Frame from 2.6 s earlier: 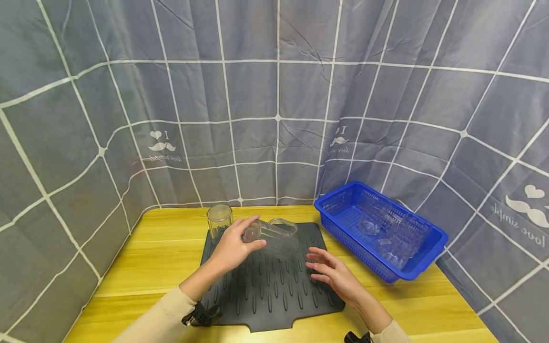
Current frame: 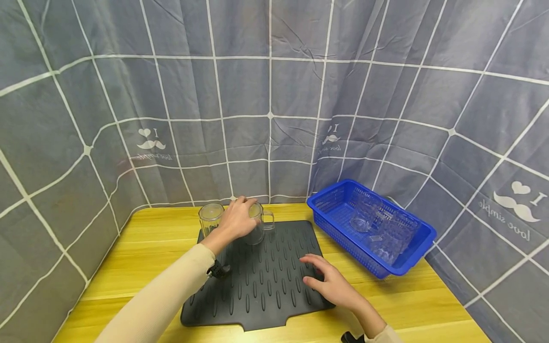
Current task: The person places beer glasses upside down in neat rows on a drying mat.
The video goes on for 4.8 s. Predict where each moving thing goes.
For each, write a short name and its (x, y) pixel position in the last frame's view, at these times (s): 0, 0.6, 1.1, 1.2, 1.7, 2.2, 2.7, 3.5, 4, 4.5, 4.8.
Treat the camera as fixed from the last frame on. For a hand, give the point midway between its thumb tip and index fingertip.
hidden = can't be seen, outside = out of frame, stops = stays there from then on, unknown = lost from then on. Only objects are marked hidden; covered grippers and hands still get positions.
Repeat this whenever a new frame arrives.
left hand: (256, 210) (256, 209) (258, 209) (259, 209) (260, 209) (259, 209) (258, 210) (253, 216) (249, 229) (248, 242) (249, 248)

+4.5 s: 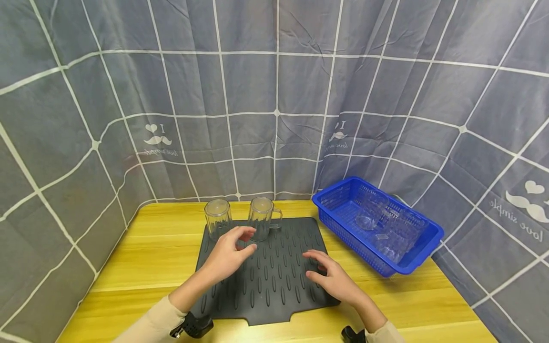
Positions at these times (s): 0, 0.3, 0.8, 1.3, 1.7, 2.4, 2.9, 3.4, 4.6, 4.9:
left hand: (254, 239) (255, 245) (257, 253) (259, 258) (260, 258) (257, 259) (258, 261) stops
right hand: (302, 263) (302, 264) (304, 259) (313, 240) (324, 221) (347, 195) (359, 189) (363, 188) (368, 197) (369, 197)

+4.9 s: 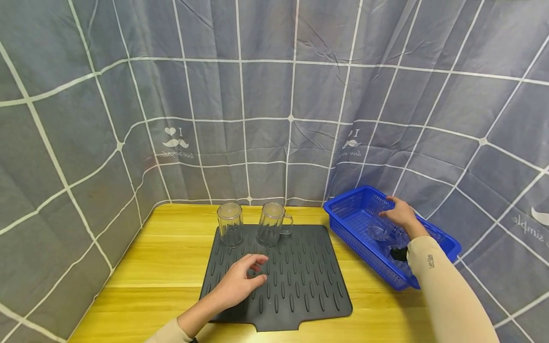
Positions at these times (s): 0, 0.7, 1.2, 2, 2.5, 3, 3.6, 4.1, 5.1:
clear glass beer mug: (383, 223) (383, 219) (378, 212) (371, 203) (363, 201) (354, 205) (342, 219) (329, 230) (311, 245)
left hand: (267, 268) (267, 269) (267, 270) (267, 271) (268, 272) (268, 271) (272, 271) (279, 268) (282, 261)
right hand: (382, 206) (381, 203) (379, 197) (373, 190) (370, 188) (366, 193) (359, 207) (347, 219) (332, 234)

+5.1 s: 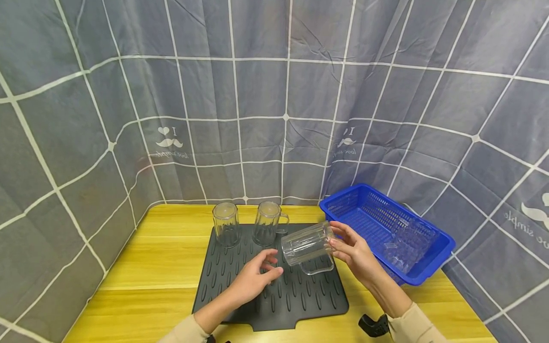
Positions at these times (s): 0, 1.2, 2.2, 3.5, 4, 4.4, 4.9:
clear glass beer mug: (307, 244) (302, 253) (305, 248) (313, 221) (315, 220) (315, 222) (313, 225)
left hand: (278, 260) (281, 251) (285, 239) (308, 205) (314, 205) (315, 207) (315, 210)
right hand: (328, 232) (326, 242) (329, 245) (328, 262) (325, 270) (324, 273) (326, 275)

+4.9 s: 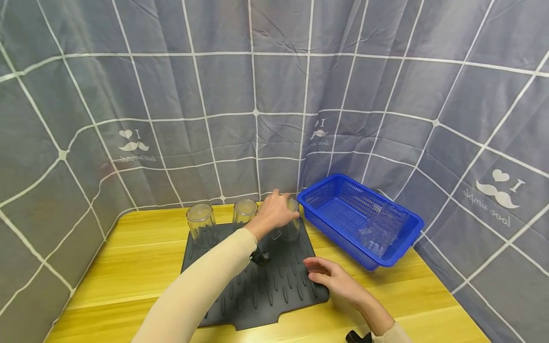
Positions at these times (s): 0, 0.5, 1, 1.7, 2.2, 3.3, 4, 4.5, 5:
left hand: (291, 204) (290, 204) (290, 204) (291, 203) (290, 204) (288, 221) (276, 239) (271, 251) (265, 262)
right hand: (305, 268) (304, 269) (303, 269) (304, 269) (302, 269) (295, 265) (294, 263) (293, 259) (293, 257)

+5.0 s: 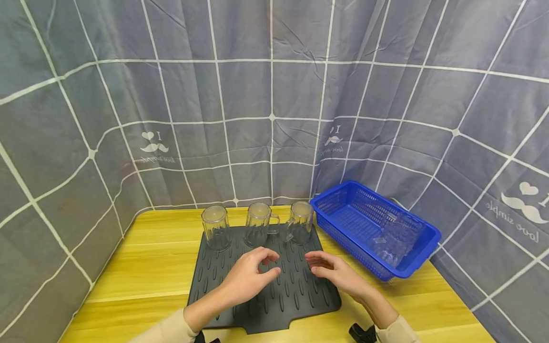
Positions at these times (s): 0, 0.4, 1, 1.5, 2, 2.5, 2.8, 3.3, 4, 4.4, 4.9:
left hand: (279, 265) (275, 269) (273, 271) (269, 272) (266, 273) (265, 273) stops
right hand: (306, 262) (310, 258) (323, 246) (335, 234) (353, 218) (365, 215) (371, 216) (379, 219) (379, 225) (383, 230) (387, 230)

